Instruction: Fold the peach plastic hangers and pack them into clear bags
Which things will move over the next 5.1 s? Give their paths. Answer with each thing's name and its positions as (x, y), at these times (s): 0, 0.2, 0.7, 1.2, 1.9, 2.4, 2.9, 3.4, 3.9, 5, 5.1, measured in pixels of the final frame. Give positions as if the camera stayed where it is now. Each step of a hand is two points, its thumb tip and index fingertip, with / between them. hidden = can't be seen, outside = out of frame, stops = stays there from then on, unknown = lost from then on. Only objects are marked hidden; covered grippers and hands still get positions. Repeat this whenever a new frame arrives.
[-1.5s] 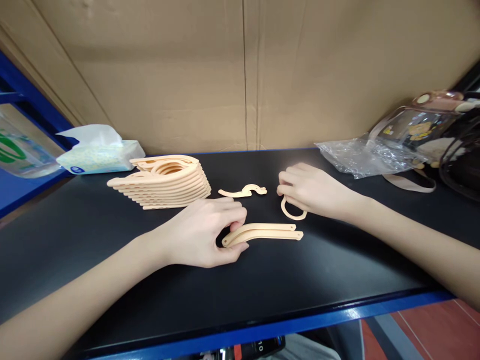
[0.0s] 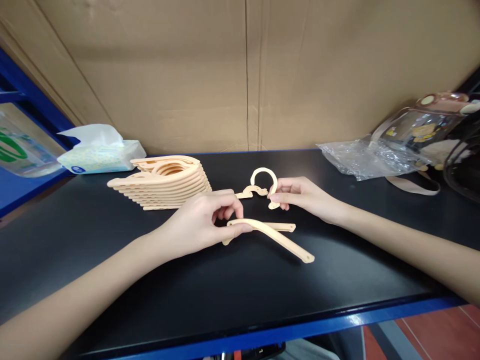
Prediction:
peach plastic hanger hook: (273, 177) (273, 177) (274, 177) (280, 180) (279, 181) (278, 179) (276, 181) (272, 185) stops
long curved peach hanger arm: (273, 234) (271, 222) (230, 222) (222, 210) (232, 211) (239, 213) (243, 217) stops
left hand: (251, 227)/(236, 226) (252, 215)/(238, 216) (249, 180)/(247, 203) (252, 213)/(239, 221) (259, 211)/(246, 221) (262, 216)/(247, 221) (263, 220)/(257, 219) (264, 222)/(261, 217) stops
right hand: (268, 199)/(271, 203) (269, 198)/(270, 202) (269, 199)/(270, 203) (271, 203)/(274, 199) (272, 199)/(265, 180) (271, 196)/(267, 179) (271, 199)/(264, 179) (273, 202)/(261, 181) stops

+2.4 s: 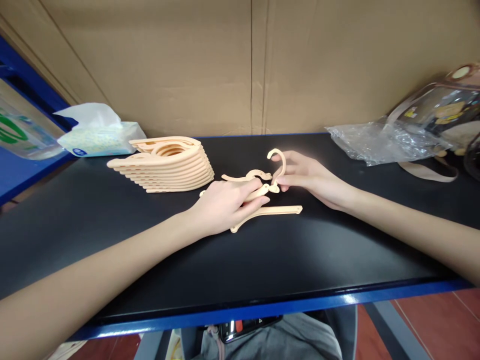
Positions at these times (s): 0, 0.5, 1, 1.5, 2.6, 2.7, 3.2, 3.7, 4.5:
peach plastic hanger hook: (283, 161) (280, 163) (277, 167) (278, 168) (278, 169) (278, 169) (280, 164) (284, 162) (267, 162)
long curved peach hanger arm: (241, 197) (246, 201) (251, 201) (249, 201) (248, 200) (248, 200) (244, 198) (242, 199) (227, 208)
left hand: (265, 199)/(250, 204) (266, 203)/(260, 203) (267, 205)/(264, 201) (266, 204)/(267, 198) (267, 204)/(266, 196) (266, 203)/(265, 197) (262, 199)/(263, 195) (261, 198)/(259, 197) (261, 188)/(255, 200)
right hand: (275, 179)/(271, 162) (276, 182)/(268, 162) (277, 185)/(265, 163) (276, 187)/(265, 161) (273, 187)/(263, 161) (273, 186)/(263, 161) (273, 183)/(267, 157) (275, 176)/(274, 159) (269, 201)/(265, 169)

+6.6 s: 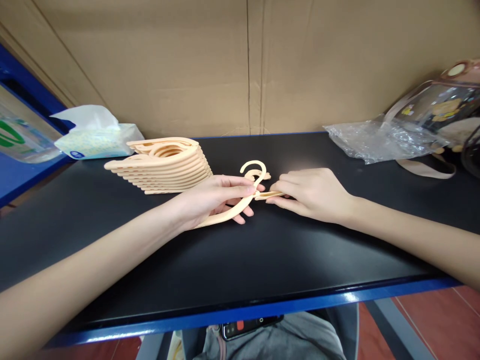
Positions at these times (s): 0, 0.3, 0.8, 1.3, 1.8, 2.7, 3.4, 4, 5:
peach plastic hanger hook: (263, 167) (261, 166) (263, 167) (265, 166) (270, 166) (288, 187) (279, 174) (283, 155) (280, 169)
long curved peach hanger arm: (227, 216) (227, 216) (229, 219) (231, 218) (235, 214) (228, 209) (225, 206) (255, 202) (276, 197)
long curved peach hanger arm: (278, 195) (277, 198) (281, 203) (284, 203) (286, 205) (295, 199) (289, 176) (289, 151) (284, 165)
left hand: (259, 192)/(264, 190) (260, 193)/(263, 195) (261, 196)/(263, 198) (265, 198)/(266, 199) (264, 198)/(268, 209) (274, 222)/(265, 213) (269, 210)/(258, 210) (262, 207)/(259, 201) (262, 200)/(261, 199)
right hand: (269, 199)/(278, 195) (268, 202)/(279, 200) (267, 207)/(287, 204) (265, 208)/(290, 207) (262, 208)/(291, 211) (277, 172)/(301, 188) (272, 195)/(277, 195) (285, 171)/(288, 170) (299, 166)/(290, 166)

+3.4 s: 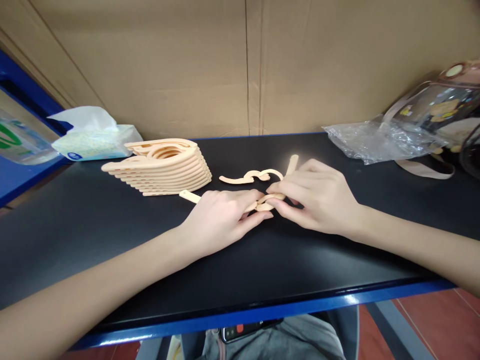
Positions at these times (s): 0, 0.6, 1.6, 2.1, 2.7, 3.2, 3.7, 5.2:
peach plastic hanger hook: (277, 175) (282, 156) (279, 170) (278, 171) (275, 169) (276, 163) (289, 161) (288, 155)
long curved peach hanger arm: (223, 208) (254, 203) (275, 198) (276, 199) (272, 196) (271, 191) (284, 186) (281, 181)
long curved peach hanger arm: (288, 177) (288, 152) (283, 166) (280, 166) (282, 165) (283, 158) (297, 155) (297, 147)
left hand: (268, 212)/(257, 211) (261, 208)/(258, 203) (261, 201)/(260, 200) (259, 197)/(263, 191) (247, 194)/(263, 181) (247, 192)/(260, 184) (245, 188)/(255, 185) (255, 187)/(246, 198)
right hand: (271, 196)/(276, 197) (284, 172)/(287, 171) (298, 167)/(289, 167) (289, 168)/(288, 172) (277, 198)/(279, 197) (276, 194)/(278, 191) (286, 189)/(284, 186) (276, 182)/(283, 182)

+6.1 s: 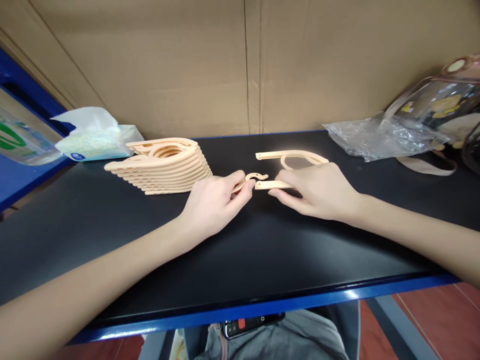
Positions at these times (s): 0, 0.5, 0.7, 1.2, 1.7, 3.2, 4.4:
long curved peach hanger arm: (282, 185) (276, 190) (276, 188) (277, 188) (275, 194) stops
small wavy peach hanger clip: (240, 186) (244, 190) (244, 189) (247, 192) (249, 197) stops
left hand: (251, 183)/(233, 199) (254, 186)/(241, 201) (253, 184)/(239, 200) (260, 195)/(249, 199) (258, 201)/(247, 201) (260, 204)/(243, 206) (262, 203)/(246, 205)
right hand: (275, 188)/(282, 186) (271, 194)/(275, 189) (272, 192)/(275, 187) (273, 193)/(278, 187) (271, 199)/(278, 195) stops

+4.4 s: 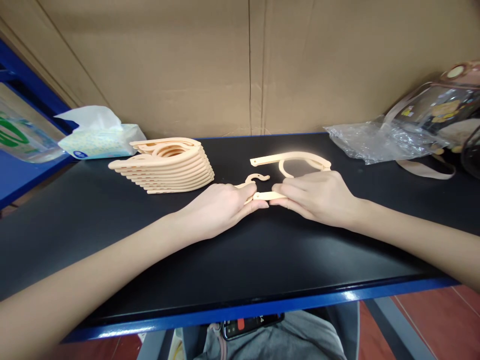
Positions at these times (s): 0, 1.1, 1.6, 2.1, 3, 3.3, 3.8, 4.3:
peach plastic hanger hook: (282, 165) (279, 167) (278, 172) (280, 167) (279, 167) (278, 171) stops
long curved peach hanger arm: (291, 156) (288, 157) (287, 163) (289, 158) (289, 157) (286, 161) (283, 167) (285, 165)
right hand: (273, 199)/(282, 195) (273, 202)/(280, 197) (274, 202)/(279, 197) (274, 200)/(281, 197) (273, 202)/(281, 197) (273, 203)/(280, 199) (273, 204)/(275, 203) (272, 203)/(276, 200)

